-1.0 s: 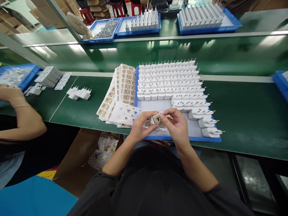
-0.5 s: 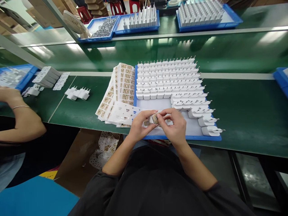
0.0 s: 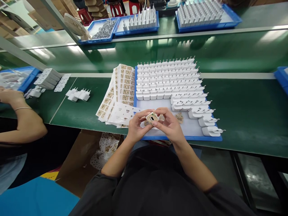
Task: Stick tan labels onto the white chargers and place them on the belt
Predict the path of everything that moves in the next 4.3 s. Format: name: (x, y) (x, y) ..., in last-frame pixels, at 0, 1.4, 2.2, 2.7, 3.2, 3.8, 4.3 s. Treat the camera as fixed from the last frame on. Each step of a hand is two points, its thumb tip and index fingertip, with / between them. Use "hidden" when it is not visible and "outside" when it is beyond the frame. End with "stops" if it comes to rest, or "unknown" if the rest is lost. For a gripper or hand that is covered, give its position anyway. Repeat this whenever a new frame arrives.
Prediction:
white charger: (152, 118) (152, 118) (94, 95) (89, 97) stops
white label backing strip: (127, 115) (127, 115) (127, 115) (127, 115) (139, 119) (140, 122) (140, 123)
tan label: (152, 118) (152, 119) (173, 117) hidden hidden hidden hidden
left hand: (154, 125)/(150, 114) (157, 124)/(152, 113) (97, 96)/(93, 92) (109, 94)/(108, 91) (155, 117)/(158, 112) (159, 116)/(158, 116) (158, 115)/(156, 118)
right hand: (153, 122)/(154, 114) (158, 118)/(156, 119) (177, 116)/(176, 114) (165, 116)/(161, 113) (165, 116)/(162, 115) (165, 116)/(160, 113) (161, 117)/(158, 118)

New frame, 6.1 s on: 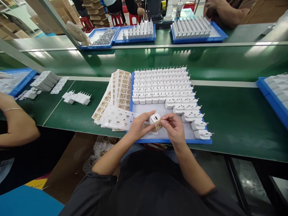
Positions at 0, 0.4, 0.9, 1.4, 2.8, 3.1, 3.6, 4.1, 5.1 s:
white charger: (154, 119) (156, 121) (156, 121) (155, 121) (154, 121) (154, 119) (155, 122) (151, 116) (84, 102)
tan label: (158, 125) (158, 121) (157, 121) (157, 122) (154, 124) (154, 123) (156, 124) (166, 122) (162, 121)
left hand: (156, 125)/(156, 112) (157, 127)/(157, 116) (157, 127)/(157, 116) (157, 127)/(157, 116) (157, 128)/(156, 121) (156, 126)/(155, 121) (158, 129)/(155, 121) (154, 122)/(150, 113) (89, 102)/(86, 100)
right hand: (162, 120)/(163, 119) (163, 118)/(164, 118) (163, 118)/(164, 118) (160, 118)/(162, 118) (157, 119)/(159, 119) (158, 120)/(158, 118) (160, 122)/(159, 119) (168, 120)/(167, 120) (167, 119)/(166, 118)

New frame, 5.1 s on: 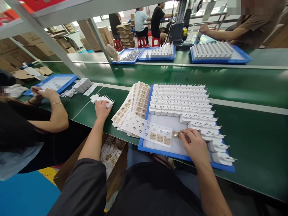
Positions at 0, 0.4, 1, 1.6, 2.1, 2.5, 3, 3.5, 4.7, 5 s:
white charger: (185, 119) (185, 119) (185, 119) (185, 119) (185, 119) (186, 119) (177, 123) (171, 131) stops
white label backing strip: (148, 130) (149, 129) (152, 131) (152, 132) (156, 132) (146, 123) stops
tan label: hidden hidden hidden hidden (182, 138) (177, 137) (180, 138) (174, 140) (171, 134) (170, 134)
left hand: (111, 106)/(109, 104) (130, 106)/(130, 105) (154, 130)/(154, 125) (159, 133)/(160, 126) (157, 131)/(159, 126) (181, 124)/(187, 112) (179, 127)/(174, 116) (171, 137)/(172, 127) (171, 139)/(171, 129) (170, 139)/(171, 128)
right hand: (182, 133)/(181, 132) (174, 133)/(172, 128) (172, 128)/(171, 125) (161, 134)/(160, 135) (175, 135)/(174, 135) (181, 136)/(180, 137) (184, 136)/(183, 136) (178, 138)/(178, 138) (176, 131)/(177, 132) (175, 131)/(176, 131)

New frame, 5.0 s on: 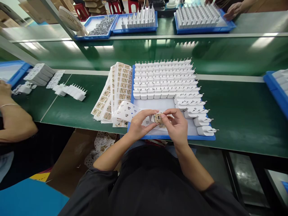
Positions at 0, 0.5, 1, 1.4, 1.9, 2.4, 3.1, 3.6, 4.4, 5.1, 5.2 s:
white charger: (157, 118) (154, 118) (154, 116) (156, 116) (156, 118) (149, 111) (88, 97) (85, 97) stops
white label backing strip: (130, 112) (130, 112) (130, 112) (130, 112) (130, 112) (130, 112) (130, 112) (146, 119) (143, 124) (145, 121) (145, 121)
tan label: (158, 118) (155, 118) (154, 117) (156, 119) (155, 118) (164, 120) (171, 117) hidden hidden hidden hidden
left hand: (158, 123)/(158, 113) (157, 123)/(155, 112) (155, 122)/(153, 113) (157, 122)/(157, 118) (155, 124)/(153, 115) (151, 116)/(146, 105) (90, 101)/(84, 98) (101, 95)/(98, 92) (156, 122)/(155, 115) (156, 121)/(159, 111) (156, 121)/(159, 111)
right hand: (162, 114)/(163, 115) (159, 113)/(160, 110) (158, 116)/(156, 110) (159, 115)/(159, 113) (159, 117)/(158, 113) (168, 118)/(166, 117) (176, 118)/(175, 115) (173, 118)/(170, 115) (162, 116)/(160, 114) (159, 122)/(157, 122) (159, 122)/(158, 124)

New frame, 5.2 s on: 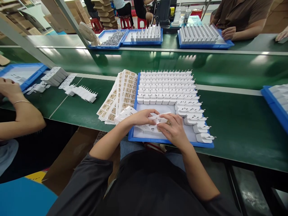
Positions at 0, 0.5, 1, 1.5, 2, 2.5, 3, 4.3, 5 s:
white charger: (182, 112) (182, 112) (181, 112) (163, 119) (159, 118) (161, 120) stops
white label backing strip: (146, 124) (132, 116) stops
tan label: hidden (177, 123) (186, 122) (166, 126) (162, 126) (162, 121) (161, 121) (159, 121) (159, 122)
left hand: (157, 125)/(160, 116) (166, 120)/(168, 109) (178, 117)/(179, 112) (161, 121)/(160, 114) (158, 122)/(160, 114) (159, 124)/(162, 116) (160, 125)/(161, 116) (159, 123)/(160, 116) (159, 125)/(160, 118)
right hand: (159, 126)/(158, 127) (190, 123)/(189, 123) (194, 122)/(193, 121) (171, 123)/(171, 123) (166, 120)/(166, 121) (167, 117)/(168, 118) (167, 117)/(167, 118) (162, 118)/(163, 115) (161, 121)/(162, 118)

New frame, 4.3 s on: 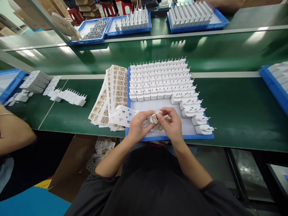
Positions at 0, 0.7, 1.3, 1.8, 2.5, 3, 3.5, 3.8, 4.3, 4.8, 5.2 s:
white charger: (154, 118) (155, 120) (155, 121) (155, 120) (155, 121) (150, 117) (85, 101) (83, 101) (81, 103) (79, 105) (79, 105)
white label backing strip: (126, 116) (126, 116) (126, 116) (126, 116) (126, 116) (126, 116) (126, 116) (126, 116) (126, 116) (143, 124) (148, 121)
tan label: (155, 119) (154, 121) (155, 121) (155, 121) (155, 123) (165, 121) (171, 114) hidden hidden hidden hidden
left hand: (156, 121)/(155, 113) (156, 122)/(155, 116) (155, 123)/(155, 117) (157, 124)/(155, 116) (154, 122)/(156, 118) (155, 120)/(150, 113) (100, 102)/(91, 98) (90, 101)/(81, 102) (96, 95)/(90, 95) (158, 121)/(159, 115) (161, 118)/(158, 118)
right hand: (157, 115)/(159, 112) (156, 119)/(157, 115) (159, 121)/(158, 117) (162, 118)/(161, 115) (160, 119)/(158, 117) (169, 118)/(168, 118) (174, 114)/(174, 110) (174, 115)/(175, 109) (169, 117)/(166, 113) (165, 116)/(162, 114) (167, 117)/(163, 115)

